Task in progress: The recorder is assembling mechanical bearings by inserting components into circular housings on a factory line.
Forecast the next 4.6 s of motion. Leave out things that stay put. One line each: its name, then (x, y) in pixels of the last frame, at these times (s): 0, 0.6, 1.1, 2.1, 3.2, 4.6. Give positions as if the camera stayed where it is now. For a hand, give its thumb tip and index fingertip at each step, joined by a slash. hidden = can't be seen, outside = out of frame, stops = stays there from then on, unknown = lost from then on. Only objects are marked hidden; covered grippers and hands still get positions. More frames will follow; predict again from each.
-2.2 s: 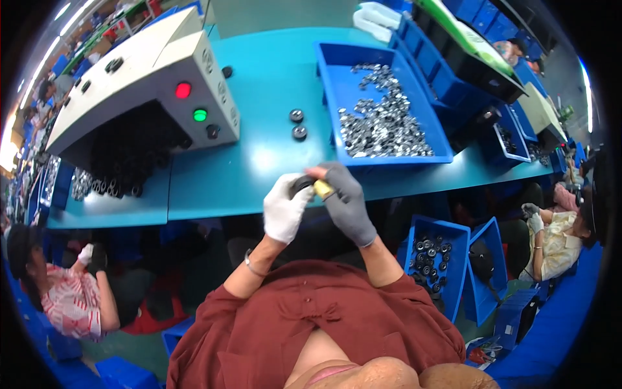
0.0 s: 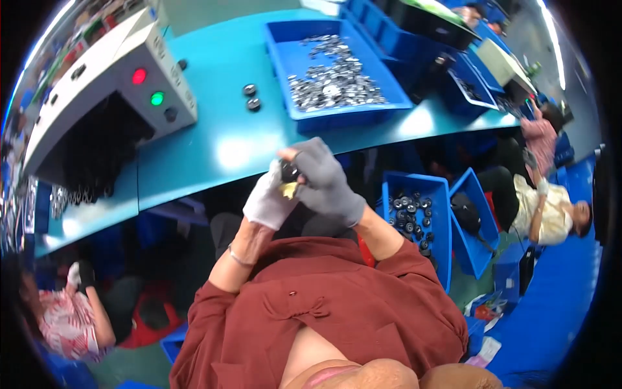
black wheel with metal hub: (289, 172) (272, 154) (278, 138) (253, 156) (241, 113) (241, 113)
left hand: (288, 176)/(297, 166) (250, 149)/(278, 146) (240, 158)/(244, 150) (256, 165)/(250, 159) (157, 95)/(158, 89) (142, 111)/(141, 108)
right hand: (294, 183)/(287, 157) (269, 163)/(268, 139) (289, 131)/(264, 132) (258, 153)/(247, 149) (297, 92)/(290, 82) (325, 63)/(321, 57)

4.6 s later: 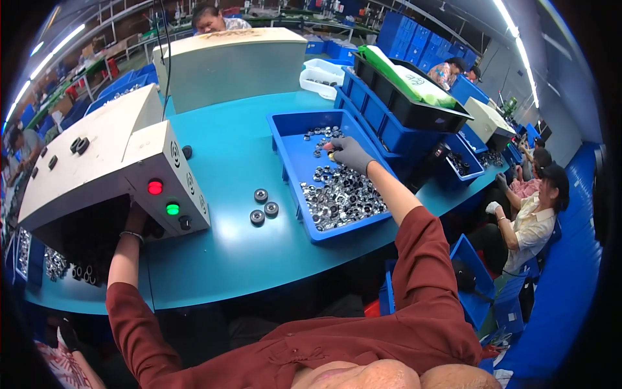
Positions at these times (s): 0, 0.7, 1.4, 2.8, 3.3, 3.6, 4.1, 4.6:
black ring housing: hidden (164, 257) (258, 250) (265, 250) (255, 256) (254, 258) (258, 261) (267, 263)
silver metal bearing insert: hidden hidden (329, 176) (276, 249) (286, 248) (288, 255) (290, 259) (295, 260)
left hand: (145, 189)/(142, 184) (169, 263)/(161, 245) (268, 261)/(251, 240) (275, 263)/(257, 242) (260, 266)/(253, 242) (259, 266)/(253, 243) (262, 270)/(258, 245) (266, 270)/(268, 247)
right hand: (331, 156)/(326, 148) (340, 166)/(332, 161) (334, 178)/(326, 171) (280, 254)/(273, 243) (292, 252)/(283, 239) (295, 260)/(285, 248) (296, 264)/(285, 252) (301, 265)/(291, 253)

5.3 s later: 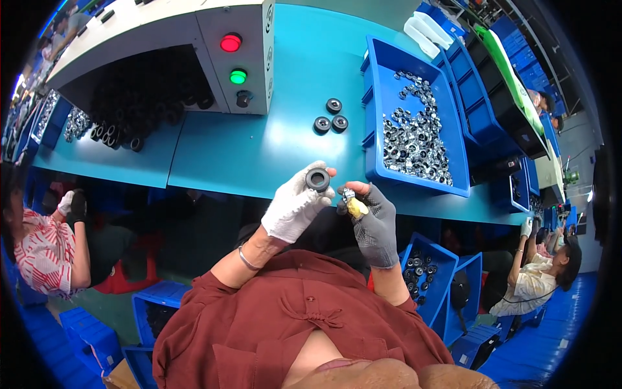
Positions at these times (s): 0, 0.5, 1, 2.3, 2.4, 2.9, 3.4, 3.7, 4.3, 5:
black ring housing: (317, 179) (307, 176) (312, 181) (312, 184) (313, 184) (317, 188) (319, 188) (324, 184) (324, 182) (326, 199)
left hand: (315, 190)/(322, 163) (316, 190)/(305, 157) (318, 196)/(306, 167) (317, 200)/(310, 169) (318, 200)/(311, 169) (323, 204)/(316, 171) (322, 204)/(313, 170) (313, 188)/(325, 179) (323, 187)/(325, 181) (331, 205)/(325, 191)

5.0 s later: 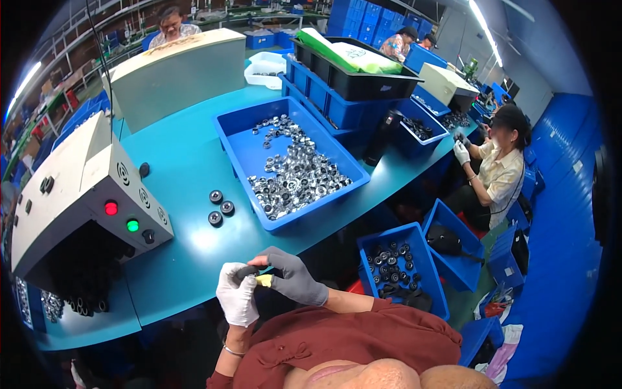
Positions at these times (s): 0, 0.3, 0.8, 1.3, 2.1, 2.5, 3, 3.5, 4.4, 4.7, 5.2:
black ring housing: (247, 273) (247, 269) (246, 260) (249, 269) (253, 275) (254, 269) (257, 275) (253, 277) (248, 284) (248, 277) (249, 279)
left hand: (254, 275)/(244, 267) (248, 267)/(242, 265) (247, 261)/(243, 257) (258, 273)/(249, 263) (262, 275)/(254, 272) (259, 270)/(256, 267) (264, 278)/(255, 273) (262, 280)/(255, 280) (254, 285)/(250, 280) (251, 279)/(247, 273) (254, 283)/(247, 278)
right hand: (260, 280)/(252, 264) (254, 271)/(252, 263) (260, 265)/(251, 251) (263, 268)/(257, 260) (272, 275)/(260, 270) (269, 272)/(260, 262) (273, 272)/(262, 268) (269, 275)/(258, 270) (260, 278)/(251, 273) (259, 272)/(250, 270) (263, 276)/(249, 261)

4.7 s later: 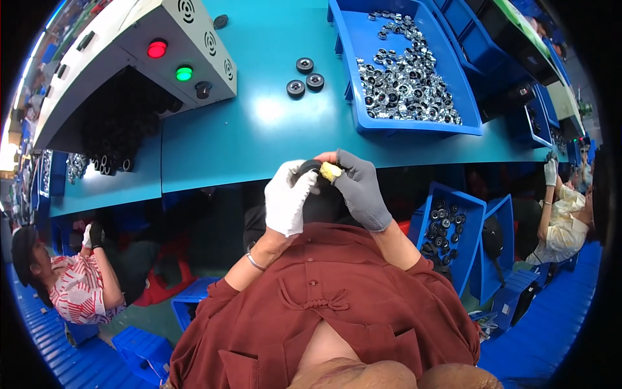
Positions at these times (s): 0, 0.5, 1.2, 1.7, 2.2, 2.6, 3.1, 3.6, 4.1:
black ring housing: (311, 170) (310, 172) (315, 167) (326, 180) (341, 210) (344, 221) (339, 209) (358, 200) (366, 194)
left hand: (313, 174)/(311, 164) (314, 179)/(308, 170) (319, 178)/(315, 165) (326, 189)/(323, 173) (339, 212)/(346, 197) (341, 216)/(347, 214) (322, 193)/(340, 194) (354, 203)/(355, 194) (361, 196)/(361, 188)
right hand: (328, 170)/(317, 163) (330, 177)/(321, 153) (335, 172)/(323, 157) (338, 183)/(329, 175) (345, 226)/(343, 199) (344, 230)/(344, 214) (345, 217)/(342, 199) (358, 213)/(358, 186) (376, 203)/(369, 185)

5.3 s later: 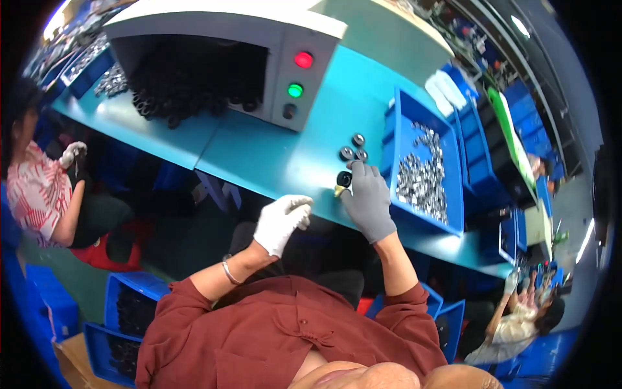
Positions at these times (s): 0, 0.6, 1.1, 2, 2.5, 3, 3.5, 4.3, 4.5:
black ring housing: (344, 179) (348, 159) stops
silver metal bearing insert: hidden hidden (429, 165) (409, 154) hidden hidden hidden (418, 154) (420, 156)
left hand: (304, 207)/(308, 201) (282, 63)/(281, 57) (264, 80)/(267, 75) (250, 110)/(253, 111) (260, 92)/(262, 78) (260, 95)/(263, 90) (274, 78)/(275, 73) (271, 80)/(272, 75) (267, 77)/(269, 70)
right hand: (346, 188)/(351, 167) (382, 156)/(388, 144) (424, 170)/(429, 171) (406, 159)/(409, 154) (408, 159)/(408, 155) (408, 161)/(409, 157) (409, 160)/(412, 157) (418, 159)/(418, 152) (420, 159)/(420, 152)

